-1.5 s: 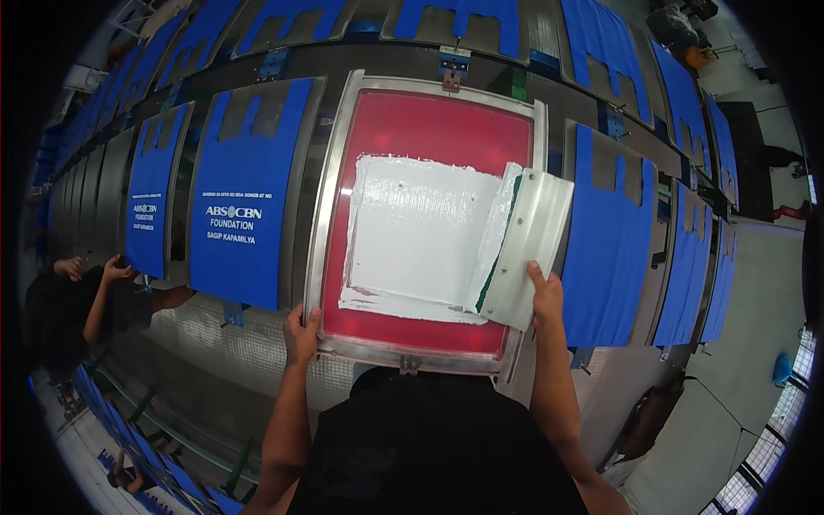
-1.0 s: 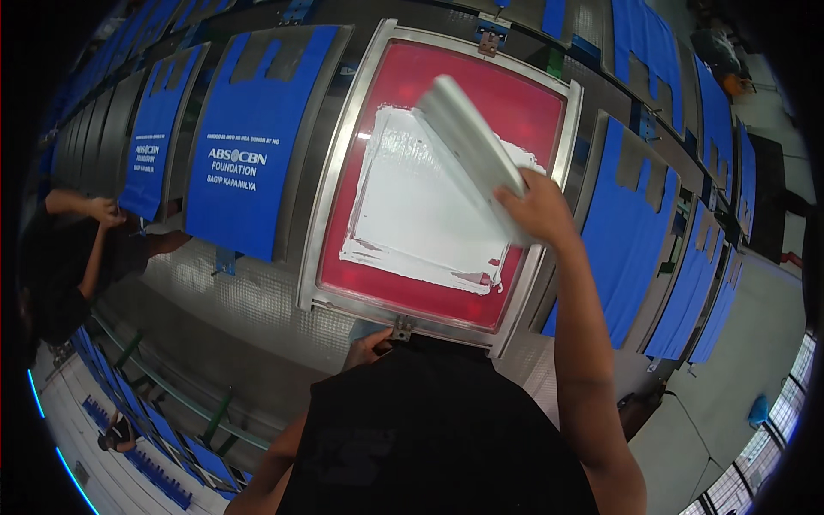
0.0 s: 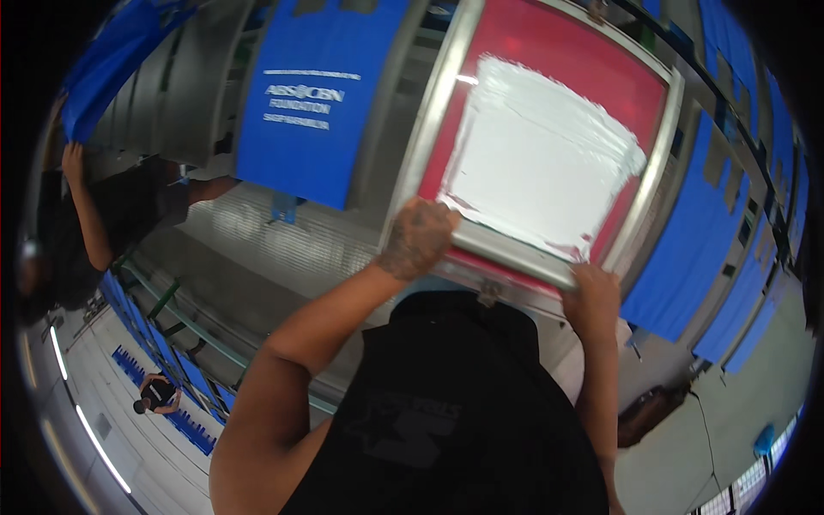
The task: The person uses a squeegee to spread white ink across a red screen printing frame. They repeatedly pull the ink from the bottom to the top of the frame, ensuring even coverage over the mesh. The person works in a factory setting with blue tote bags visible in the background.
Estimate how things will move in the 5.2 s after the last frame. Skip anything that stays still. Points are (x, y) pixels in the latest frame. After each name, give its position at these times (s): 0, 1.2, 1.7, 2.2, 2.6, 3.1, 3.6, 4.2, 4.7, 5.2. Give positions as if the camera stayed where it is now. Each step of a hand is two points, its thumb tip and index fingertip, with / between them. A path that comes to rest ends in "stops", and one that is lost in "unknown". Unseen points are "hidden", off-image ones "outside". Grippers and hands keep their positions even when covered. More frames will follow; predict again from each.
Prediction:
red screen printing frame: (541, 148) (541, 148) (541, 148) (541, 148) (541, 148) (539, 148) (538, 165) (531, 149) (536, 166) (653, 242)
metal squeegee with green blade: (507, 252) (516, 234) (515, 246) (575, 105) (577, 82) (565, 78) (544, 160) (611, 197) (633, 219) (708, 311)
left hand: (445, 225)/(446, 220) (445, 203)/(454, 194) (441, 222)/(443, 200) (508, 84)/(506, 61) (529, 81)/(517, 31) (486, 306)/(470, 320) (490, 311)/(478, 322) (478, 298)/(463, 298) (394, 227)/(385, 241) (575, 273)/(556, 259)
right hand: (564, 289)/(570, 271) (572, 272)/(583, 261) (582, 274)/(587, 262) (634, 156)/(643, 146) (637, 137)/(644, 129) (607, 111)/(608, 96) (586, 200)/(587, 181) (613, 233)/(623, 224) (640, 234)/(626, 233) (707, 322)/(699, 312)

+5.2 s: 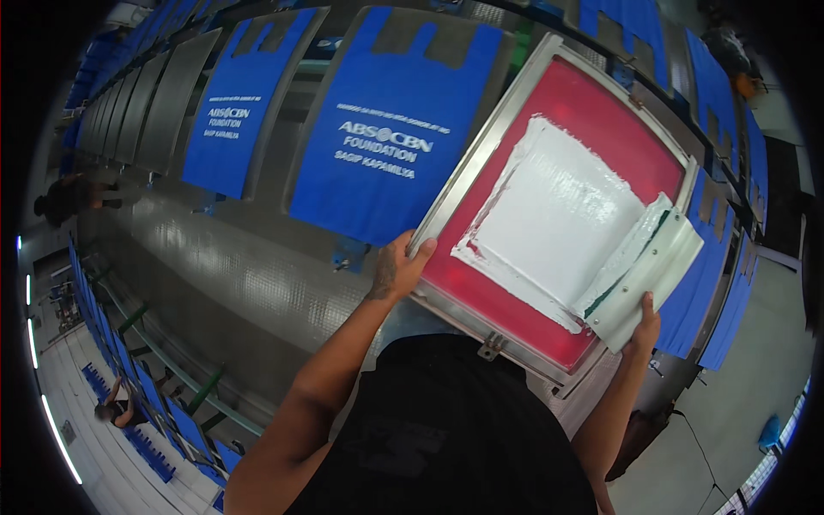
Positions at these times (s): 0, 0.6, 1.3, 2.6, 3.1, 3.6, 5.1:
red screen printing frame: (556, 216) (567, 215) (554, 206) (576, 206) stops
metal squeegee with green blade: (646, 279) (645, 257) (606, 170) (562, 298) (592, 219) (560, 289) (600, 155)
left hand: (433, 240)/(422, 236) (451, 266)/(440, 276) (526, 353)/(521, 348) (511, 288)/(513, 288) (543, 189)/(537, 192) (505, 271)/(514, 258) (572, 176)/(557, 161)
right hand: (646, 289)/(637, 285) (649, 268)/(637, 267) (628, 212)/(632, 198) (604, 321)/(609, 312) (626, 253)/(637, 236) (603, 311)/(609, 298) (646, 188)/(651, 178)

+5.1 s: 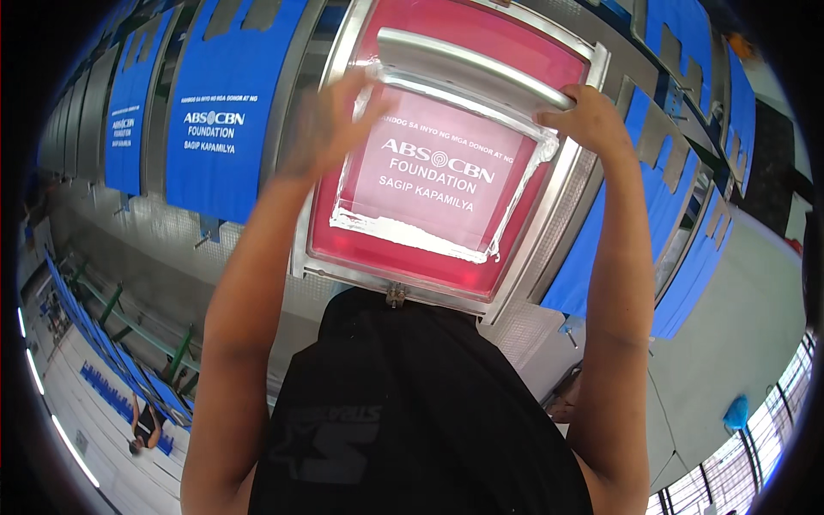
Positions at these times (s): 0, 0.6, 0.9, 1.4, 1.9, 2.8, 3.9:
red screen printing frame: (442, 148) (440, 148) (439, 160) (437, 159) (435, 153) (589, 224) (580, 207)
metal squeegee with green blade: (471, 75) (455, 71) (438, 134) (435, 204) (531, 196) (646, 271) (625, 208)
left hand: (393, 111)/(376, 96) (400, 310)/(390, 325) (404, 309)/(392, 321) (404, 301)/(394, 304) (284, 225)/(281, 234) (493, 281)/(469, 271) (543, 337)/(536, 331)
right hand: (544, 113)/(559, 99) (503, 100)/(507, 76) (487, 169)/(488, 145) (467, 251)/(477, 233) (544, 204)/(530, 207) (653, 282)/(640, 275) (638, 230)/(641, 218)

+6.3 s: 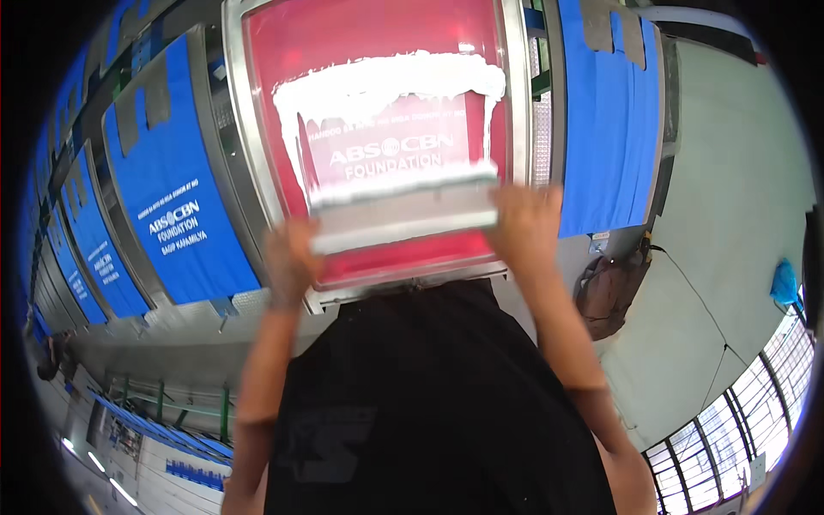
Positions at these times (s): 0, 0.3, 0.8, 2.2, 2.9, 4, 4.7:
red screen printing frame: (389, 135) (389, 135) (389, 135) (400, 130) (391, 142) (569, 129) (546, 123)
metal squeegee with green blade: (404, 214) (395, 142) (377, 50) (400, 247) (501, 137) (651, 156) (628, 120)
left hand: (314, 210)/(309, 198) (312, 172)/(306, 149) (292, 73)/(276, 56) (423, 291)/(414, 297) (280, 272)/(292, 274) (496, 234)/(480, 232) (561, 278)/(552, 271)
right hand: (491, 209)/(498, 202) (481, 152)/(489, 136) (486, 61)/(491, 30) (454, 260)/(446, 247) (519, 149)/(506, 155) (657, 170)/(644, 166) (649, 149)/(646, 133)

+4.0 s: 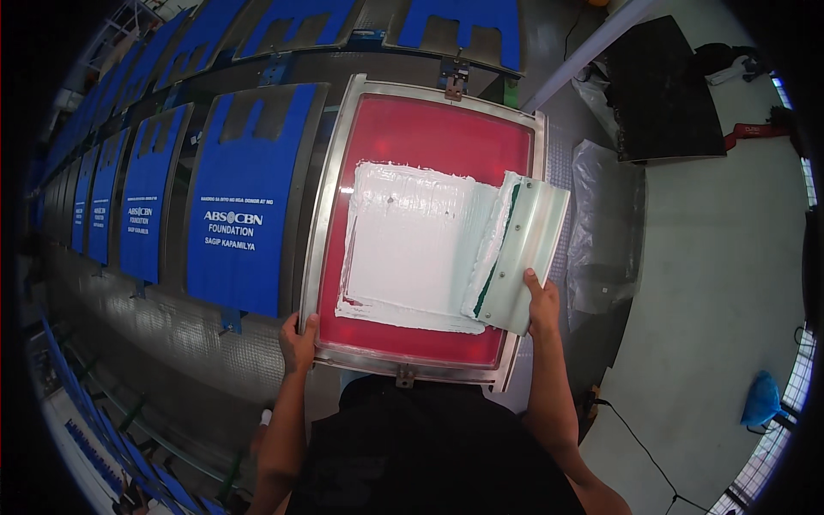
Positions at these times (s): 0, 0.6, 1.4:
metal squeegee with green blade: (524, 255) (460, 205) (406, 335)
left hand: (315, 314)/(312, 313) (395, 386)/(387, 377) (411, 380)/(407, 381)
right hand: (528, 268)/(520, 270) (488, 233)/(495, 219) (463, 343)/(447, 325)

